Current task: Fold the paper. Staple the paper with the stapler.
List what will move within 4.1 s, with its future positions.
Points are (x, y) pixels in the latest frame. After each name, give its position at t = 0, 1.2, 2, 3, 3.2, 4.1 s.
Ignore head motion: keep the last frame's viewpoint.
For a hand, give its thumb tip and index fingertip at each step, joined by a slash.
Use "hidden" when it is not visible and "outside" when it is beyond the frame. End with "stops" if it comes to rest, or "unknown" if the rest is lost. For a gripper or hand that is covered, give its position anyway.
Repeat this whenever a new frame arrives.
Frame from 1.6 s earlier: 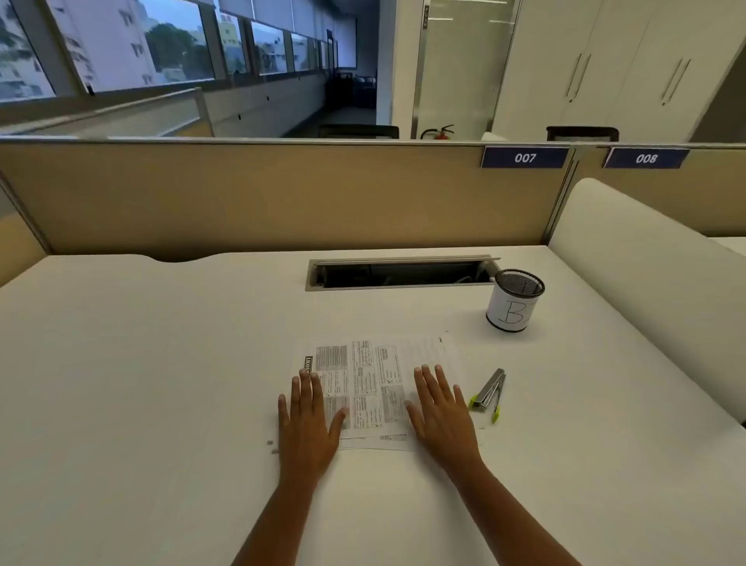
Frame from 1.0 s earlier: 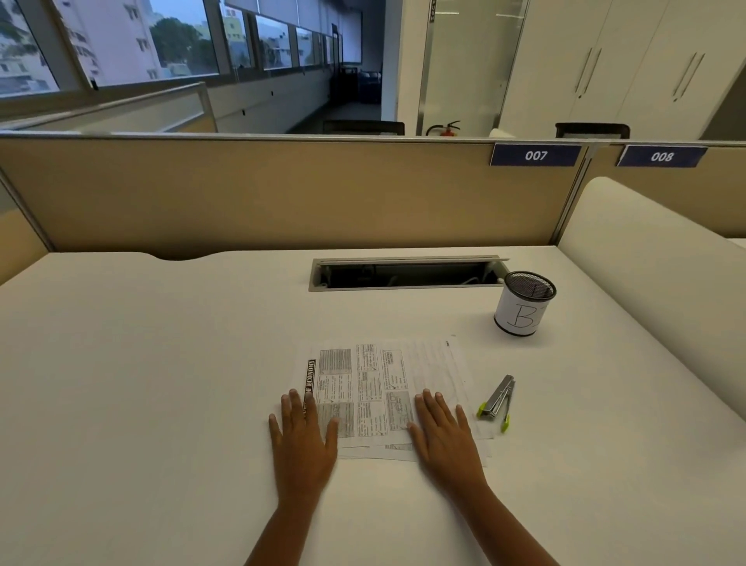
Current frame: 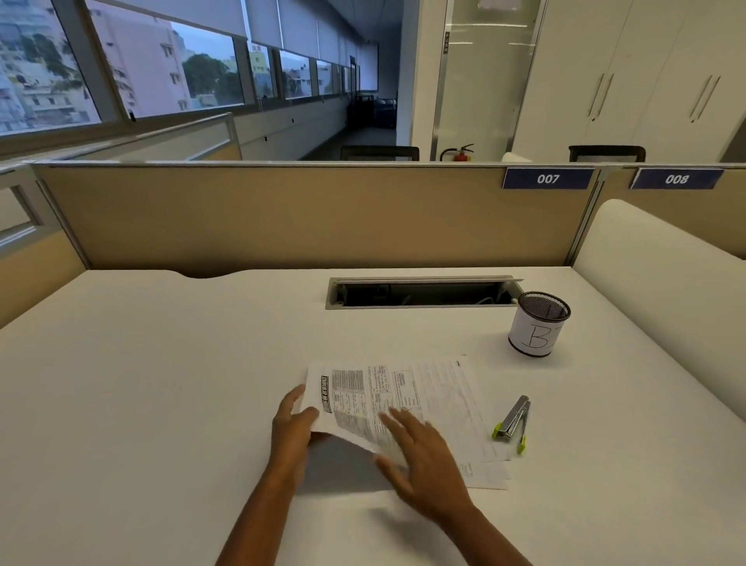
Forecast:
stack of printed paper sheets: (402, 414) (363, 363) (373, 368) (390, 342) (391, 341) (391, 350)
silver stapler with green ends: (514, 422) (514, 422) (473, 409) (410, 389) (411, 389) (421, 390)
left hand: (315, 414)/(308, 387) (331, 311)/(336, 321) (356, 347)/(364, 349) (374, 352)/(371, 347) (377, 353)/(371, 350) (376, 349)/(383, 351)
right hand: (371, 453)/(379, 408) (496, 394)/(510, 387) (472, 409)/(459, 407) (392, 363)/(375, 376) (394, 359)/(375, 375) (399, 364)/(387, 378)

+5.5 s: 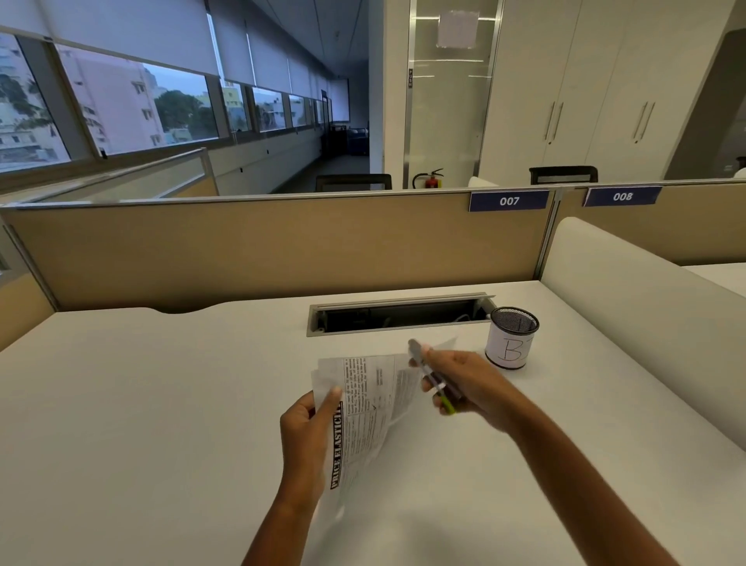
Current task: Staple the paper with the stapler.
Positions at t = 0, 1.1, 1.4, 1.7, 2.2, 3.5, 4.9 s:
stack of printed paper sheets: (364, 414) (384, 423) (386, 423) (386, 424) (383, 416) (388, 412) (394, 418)
silver stapler with green ends: (434, 377) (401, 404) (403, 402) (397, 399) (387, 411) (398, 385) (412, 390)
left hand: (338, 387)/(351, 392) (365, 378)/(375, 391) (369, 372)/(379, 385) (370, 374)/(378, 388) (371, 363)/(377, 373) (375, 359)/(385, 375) (372, 374)/(382, 384)
right hand: (420, 351)/(408, 371) (391, 401)/(381, 372) (394, 419)/(387, 388) (400, 423)/(389, 389) (396, 444)/(384, 406) (404, 410)/(398, 374) (401, 396)/(392, 376)

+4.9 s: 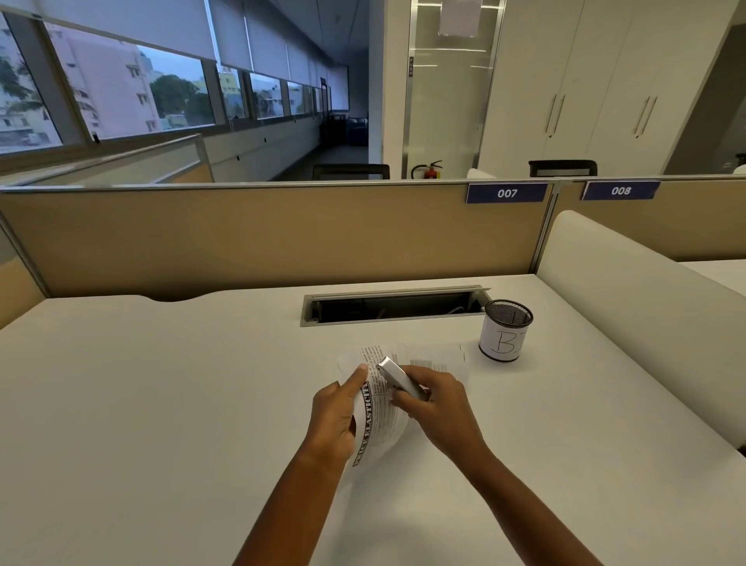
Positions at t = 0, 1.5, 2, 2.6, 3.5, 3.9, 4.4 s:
stack of printed paper sheets: (385, 408) (337, 332) (337, 326) (339, 325) (351, 329) stops
silver stapler with green ends: (403, 380) (394, 353) (387, 353) (386, 354) (396, 360) stops
left hand: (363, 364)/(373, 374) (367, 333)/(347, 320) (358, 328)/(346, 323) (362, 328)/(348, 323) (368, 335)/(361, 334) stops
right hand: (392, 386)/(383, 366) (371, 329)/(369, 343) (367, 328)/(360, 346) (376, 325)/(367, 341) (378, 334)/(374, 351) (377, 334)/(374, 351) (383, 331)/(376, 349)

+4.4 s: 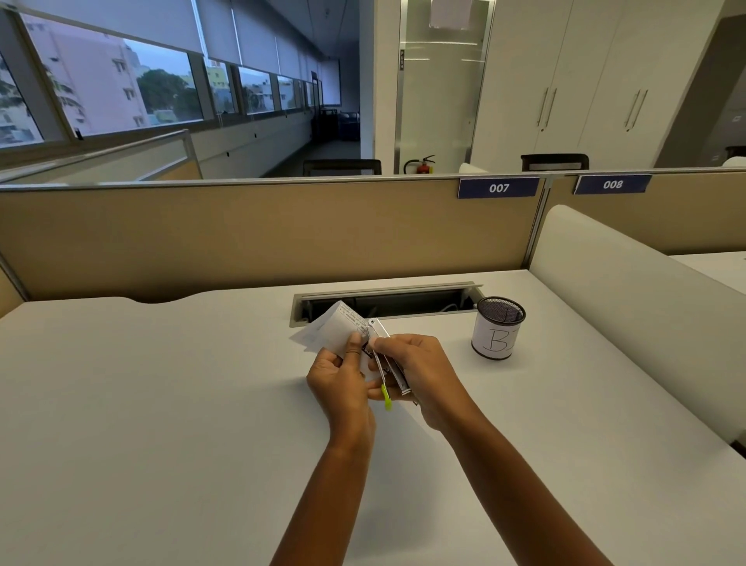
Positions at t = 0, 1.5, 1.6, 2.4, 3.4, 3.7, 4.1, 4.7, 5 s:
stack of printed paper sheets: (335, 330) (358, 344) (356, 344) (338, 353) (302, 370) (301, 373) (297, 373) stops
silver stapler with green ends: (386, 362) (390, 371) (390, 373) (395, 380) (408, 366) (399, 366) (392, 369) stops
left hand: (355, 335)/(349, 332) (363, 346)/(357, 344) (362, 347)/(353, 344) (351, 354)/(342, 349) (373, 341)/(356, 326) stops
right hand: (370, 334)/(363, 352) (374, 344)/(369, 359) (371, 351)/(372, 354) (375, 360)/(382, 344) (386, 343)/(382, 341) (380, 343)/(374, 347) (378, 339)/(371, 346) stops

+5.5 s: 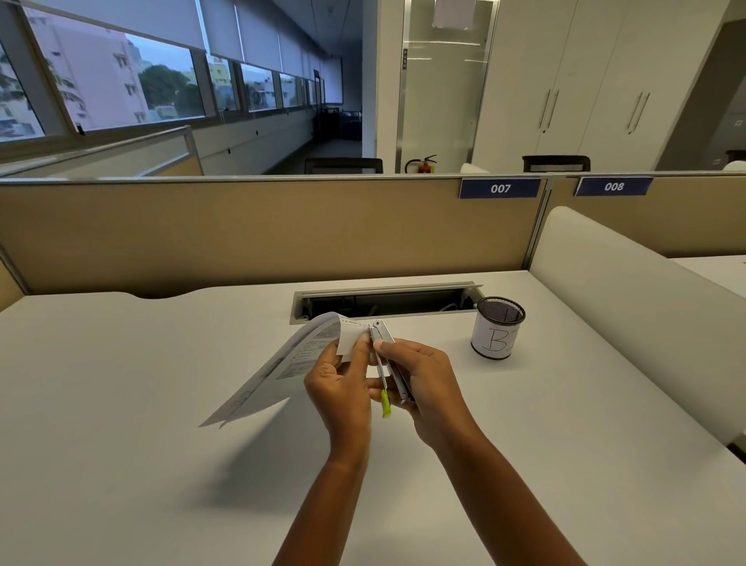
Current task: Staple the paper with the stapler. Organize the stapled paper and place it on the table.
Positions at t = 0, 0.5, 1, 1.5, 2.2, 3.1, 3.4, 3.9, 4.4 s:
stack of printed paper sheets: (291, 369) (289, 368) (288, 368) (293, 368) (334, 361) (343, 360) (356, 355) (382, 370) (383, 395)
silver stapler with green ends: (388, 368) (391, 369) (393, 370) (396, 371) (465, 404) (479, 442) stops
left hand: (364, 338)/(350, 325) (357, 335)/(346, 327) (357, 338)/(348, 332) (359, 336)/(355, 335) (340, 335)/(332, 329) (347, 328)/(341, 329) (349, 306)/(355, 314) (357, 287)/(356, 290) (344, 290)/(357, 295)
right hand: (376, 336)/(365, 345) (381, 338)/(370, 344) (381, 343)/(377, 345) (384, 343)/(371, 352) (471, 406)/(464, 386) (420, 323)/(414, 308) (388, 330)/(379, 308) (393, 278)/(396, 280) (362, 304)/(368, 294)

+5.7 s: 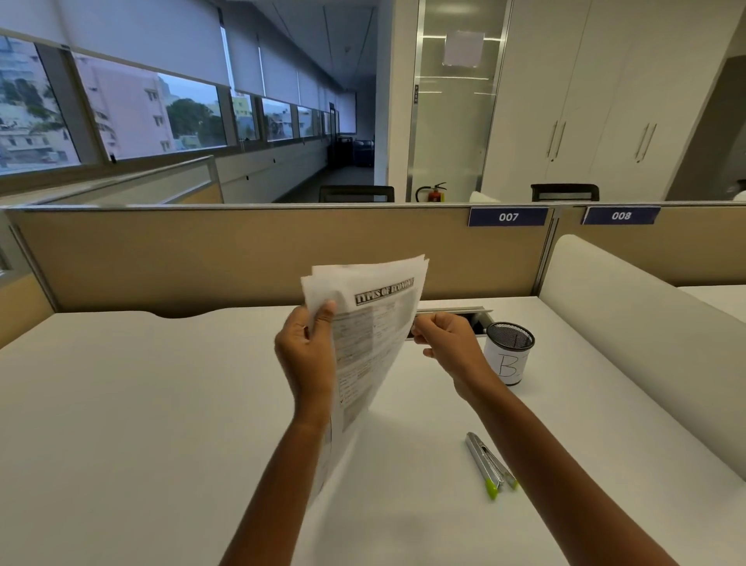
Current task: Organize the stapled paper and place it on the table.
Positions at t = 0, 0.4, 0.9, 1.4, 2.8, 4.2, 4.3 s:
stack of printed paper sheets: (361, 356) (376, 420) (372, 457) (382, 448) (364, 339) (367, 383) (367, 385)
left hand: (329, 297)/(335, 318) (304, 347)/(309, 356) (318, 413)/(314, 397) (318, 415)/(308, 395) (310, 335)/(311, 327) (323, 342)/(330, 341) (323, 342)/(331, 341)
right hand: (413, 322)/(413, 338) (429, 368)/(426, 380) (414, 450)/(418, 460) (482, 355)/(479, 366) (419, 356)/(416, 356) (459, 451)/(479, 440) (467, 449)/(480, 442)

